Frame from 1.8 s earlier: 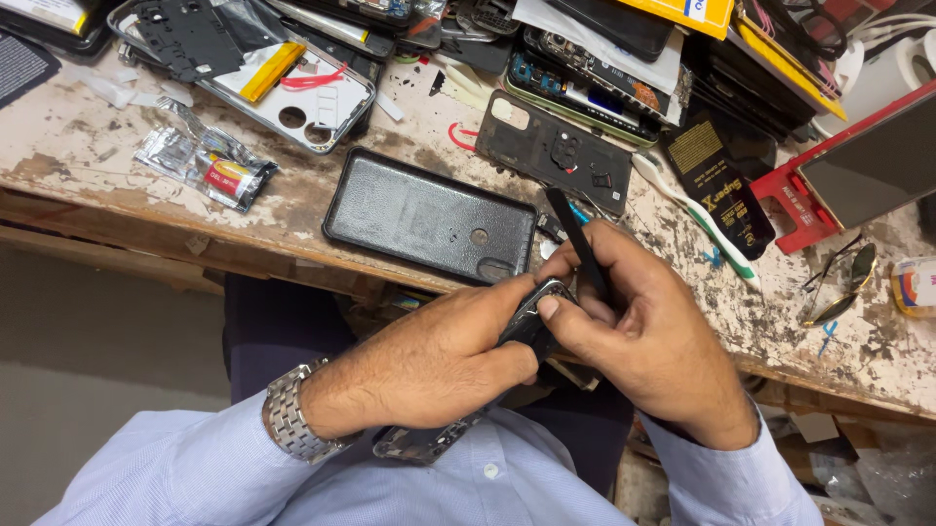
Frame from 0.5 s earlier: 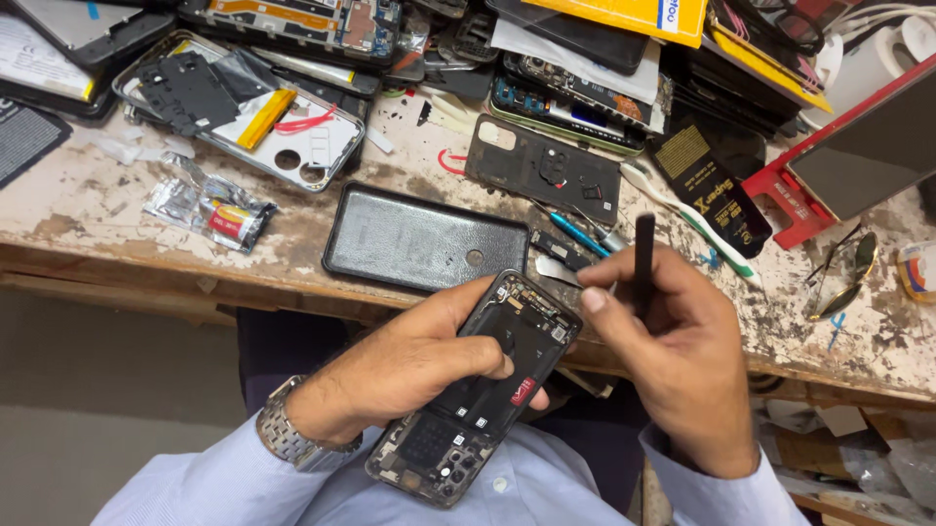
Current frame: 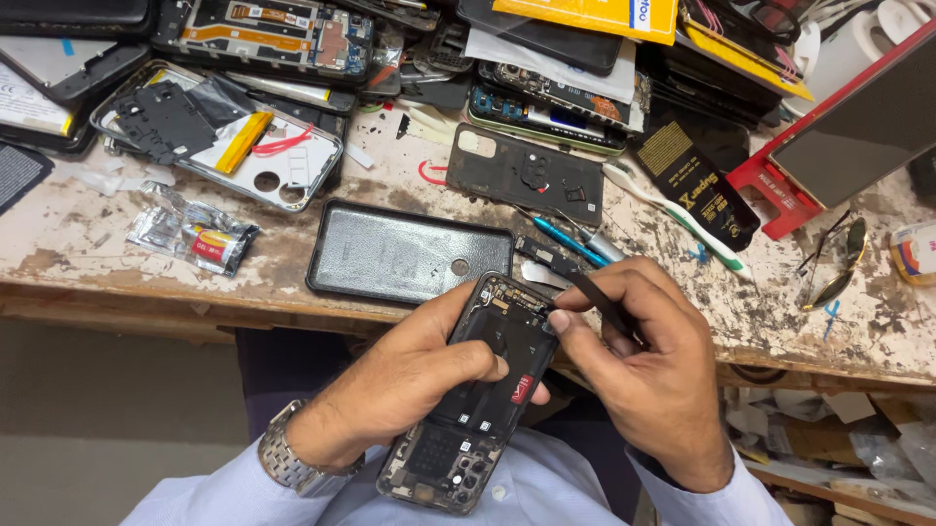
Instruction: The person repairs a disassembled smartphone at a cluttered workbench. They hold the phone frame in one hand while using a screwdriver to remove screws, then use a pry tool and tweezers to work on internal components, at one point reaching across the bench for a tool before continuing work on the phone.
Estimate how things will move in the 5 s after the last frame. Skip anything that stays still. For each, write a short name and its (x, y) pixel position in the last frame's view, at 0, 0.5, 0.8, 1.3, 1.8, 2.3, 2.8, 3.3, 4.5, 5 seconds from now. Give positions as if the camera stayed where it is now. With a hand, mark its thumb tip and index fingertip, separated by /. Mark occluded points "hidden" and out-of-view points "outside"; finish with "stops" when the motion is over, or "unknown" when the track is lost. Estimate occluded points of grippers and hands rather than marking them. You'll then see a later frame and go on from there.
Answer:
opened black smartphone with red battery labels: (471, 394) (473, 391) (476, 394) (484, 400) (487, 411) (561, 392) (520, 379) (495, 385) (497, 396) (501, 399)
black tweezers: (603, 302) (588, 301) (540, 294) (533, 297) (513, 353) (566, 523) (573, 420) (586, 344) (575, 337) (548, 367)
left hand: (493, 362)/(536, 311) (495, 358)/(535, 307) (502, 357)/(528, 322) (510, 363)/(531, 330) (518, 373)/(546, 304) (518, 428)/(588, 331) (532, 396)/(578, 317) (518, 374)/(550, 316) (518, 372)/(546, 313) (519, 370)/(545, 306)
right hand: (560, 322)/(565, 303) (553, 311)/(557, 292) (529, 309)/(538, 284) (536, 320)/(548, 291) (545, 354)/(530, 314) (565, 428)/(569, 407) (547, 361)/(564, 342) (546, 341)/(547, 323) (538, 343)/(549, 322) (529, 339)/(545, 317)

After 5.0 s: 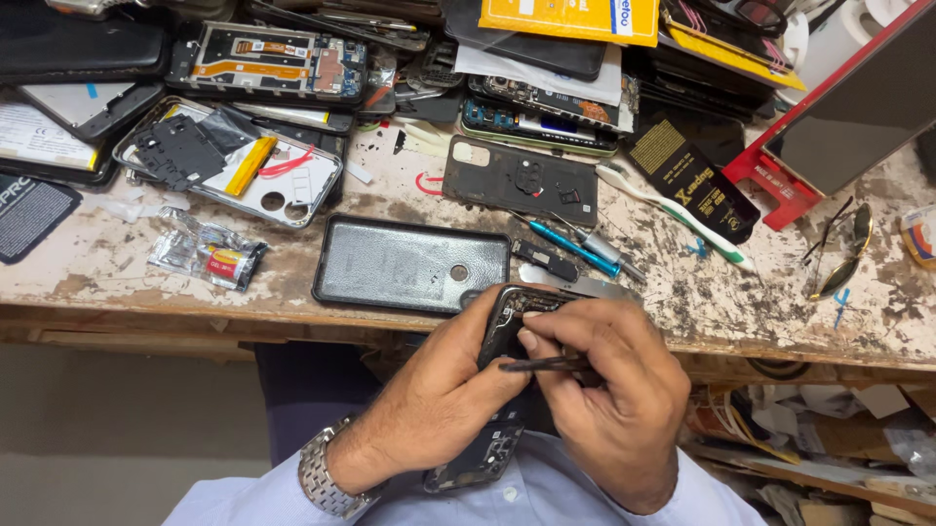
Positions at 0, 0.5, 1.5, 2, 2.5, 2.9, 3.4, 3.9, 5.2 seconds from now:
opened black smartphone with red battery labels: (503, 397) (500, 400) (487, 362) (489, 383) (486, 386) (491, 388) (490, 389) (488, 388) (496, 394)
black tweezers: (547, 364) (563, 344) (541, 279) (605, 298) (592, 311) (591, 298) (522, 338) (535, 341) (535, 334)
left hand: (520, 368)/(543, 305) (514, 369)/(542, 307) (507, 333)/(526, 280) (506, 346)/(539, 296) (501, 355)/(531, 305) (501, 359)/(541, 301) (503, 359)/(531, 294) (508, 361)/(538, 296) (517, 361)/(546, 303)
right hand: (528, 337)/(541, 315) (534, 342)/(547, 323) (533, 297)/(547, 271) (564, 312)/(570, 295) (551, 319)/(555, 295) (559, 308)/(561, 278) (563, 329)/(550, 276) (558, 327)/(556, 283) (561, 317)/(541, 280)

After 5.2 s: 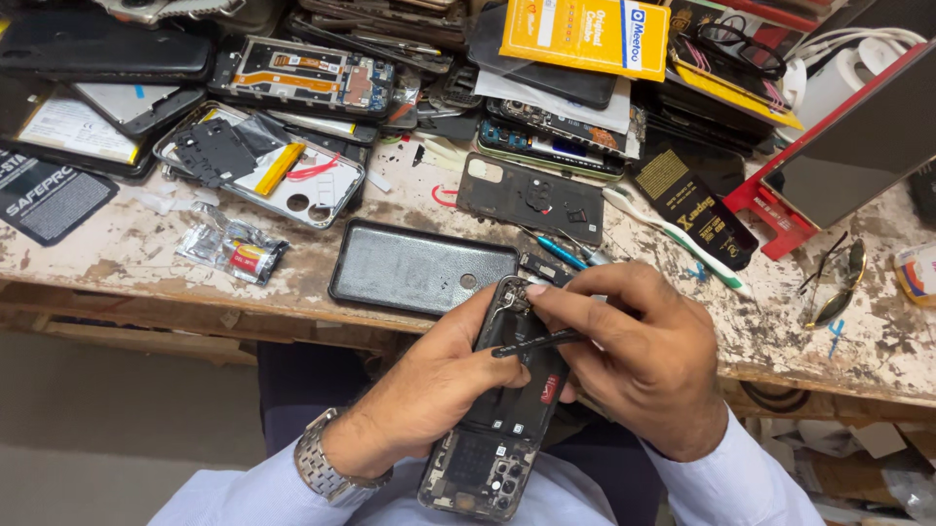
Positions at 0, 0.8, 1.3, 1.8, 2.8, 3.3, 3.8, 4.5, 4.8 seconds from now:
opened black smartphone with red battery labels: (497, 400) (494, 392) (492, 395) (494, 397) (501, 419) (507, 423) (508, 422) (517, 430) (513, 436)
black tweezers: (538, 343) (559, 345) (594, 358) (564, 350) (583, 426) (597, 437) (599, 427) (827, 365) (612, 371)
left hand: (519, 369)/(550, 315) (509, 291)/(554, 315) (517, 330)/(552, 314) (515, 344)/(549, 311) (524, 368)/(561, 333) (530, 372)/(569, 345) (543, 377)/(576, 352) (555, 387)/(585, 371) (554, 380)/(593, 366)
right hand: (564, 328)/(547, 291) (561, 319)/(566, 306) (569, 322)/(572, 295) (569, 320)/(561, 297) (572, 369)/(568, 336) (587, 374)/(585, 345) (594, 373)/(591, 345) (772, 332)/(685, 333) (597, 373)/(583, 337)

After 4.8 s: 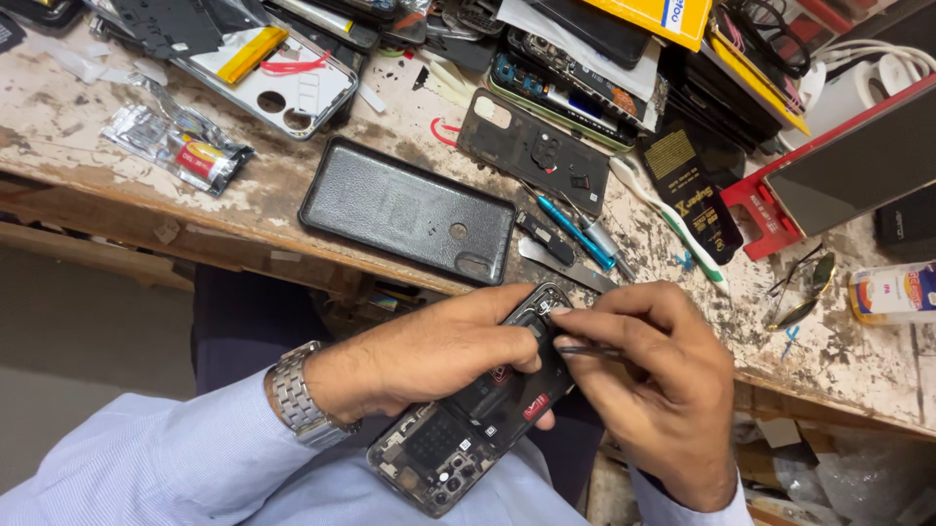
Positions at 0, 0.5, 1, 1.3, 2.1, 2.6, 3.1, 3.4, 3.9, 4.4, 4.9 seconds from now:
opened black smartphone with red battery labels: (480, 403) (478, 407) (479, 412) (482, 408) (479, 398) (480, 394) (487, 398) (486, 393) (501, 290) (569, 270) (491, 198)
black tweezers: (592, 351) (554, 363) (557, 370) (557, 374) (579, 352) (565, 393) (526, 432) (543, 423) (605, 394) (746, 164) (670, 270)
left hand: (532, 352)/(571, 342) (532, 345)/(574, 328) (535, 357)/(575, 334) (544, 354)/(583, 336) (530, 362)/(572, 342) (526, 364)/(568, 346) (512, 370)/(573, 330) (512, 370)/(569, 322) (491, 255)/(517, 188) (473, 264)/(517, 260) (495, 268)/(505, 222)
right hand: (575, 350)/(570, 312) (561, 345)/(559, 311) (573, 358)/(557, 313) (572, 351)/(568, 308) (574, 343)/(584, 312) (553, 360)/(582, 334) (545, 403)/(544, 361) (550, 381)/(564, 344) (547, 370)/(555, 308) (653, 221)/(644, 167) (606, 255)/(607, 223)

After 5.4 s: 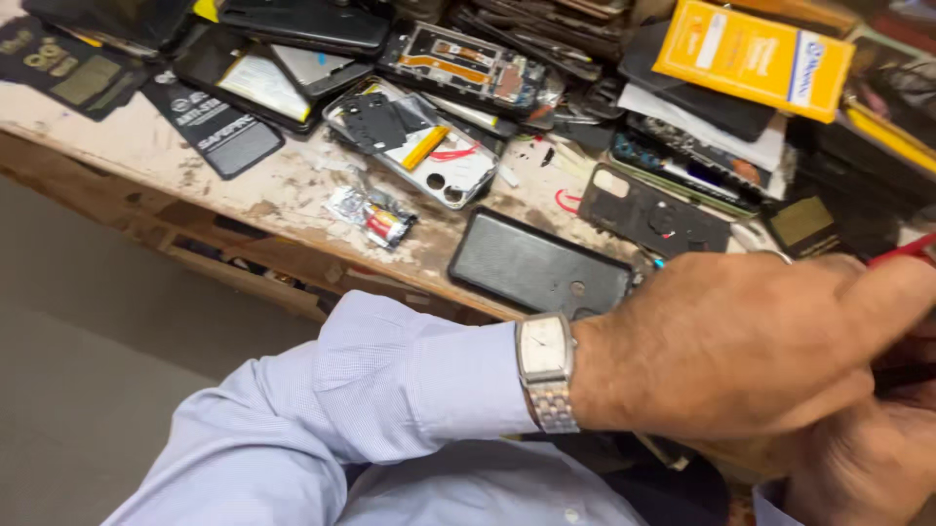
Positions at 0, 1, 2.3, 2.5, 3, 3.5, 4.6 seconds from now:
opened black smartphone with red battery labels: (629, 254) (671, 246) (646, 242) (646, 249) (656, 257) (650, 278) (668, 267)
black tweezers: (808, 381) (811, 468) (742, 436) (800, 396) (788, 367) (771, 337) (780, 347)
left hand: (846, 363)/(864, 299) (670, 277)/(683, 263) (653, 280)/(660, 263) (655, 290)/(661, 270) (663, 306)/(666, 283) (655, 298)/(665, 285) (669, 305)/(675, 286)
right hand: (798, 334)/(837, 312) (706, 396)/(737, 374) (678, 379)/(688, 355) (686, 368)/(704, 356) (680, 371)/(710, 350) (682, 380)/(725, 352) (692, 380)/(728, 353)

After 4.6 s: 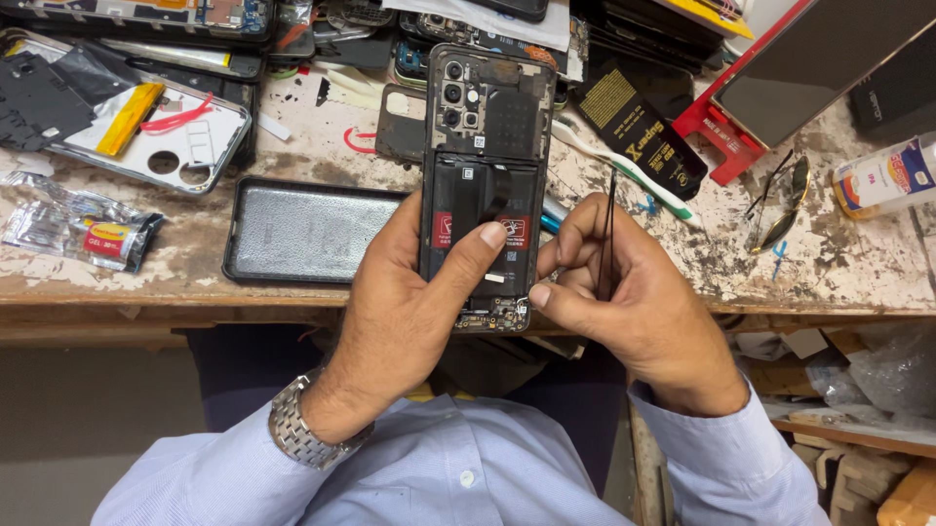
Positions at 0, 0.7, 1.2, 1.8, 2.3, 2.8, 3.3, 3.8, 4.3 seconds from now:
opened black smartphone with red battery labels: (484, 190) (484, 194) (486, 197) (478, 200) (470, 201) (465, 202) (422, 191) (486, 363) (523, 397)
black tweezers: (607, 237) (588, 257) (593, 265) (576, 257) (570, 261) (560, 263) (583, 277) (645, 269) (623, 283)
left hand: (493, 232)/(499, 207) (507, 264)/(498, 209) (505, 309)/(454, 201) (499, 307)/(443, 202) (496, 308)/(444, 206) (489, 309)/(431, 211) (481, 293)/(412, 215) (371, 318)/(451, 318) (510, 366)/(516, 352)
right hand: (541, 294)/(566, 258) (533, 297)/(567, 282) (529, 305)/(566, 289) (530, 308)/(553, 280) (516, 307)/(547, 283) (509, 307)/(538, 286) (509, 311)/(516, 253) (586, 318)/(570, 295) (557, 328)/(550, 301)

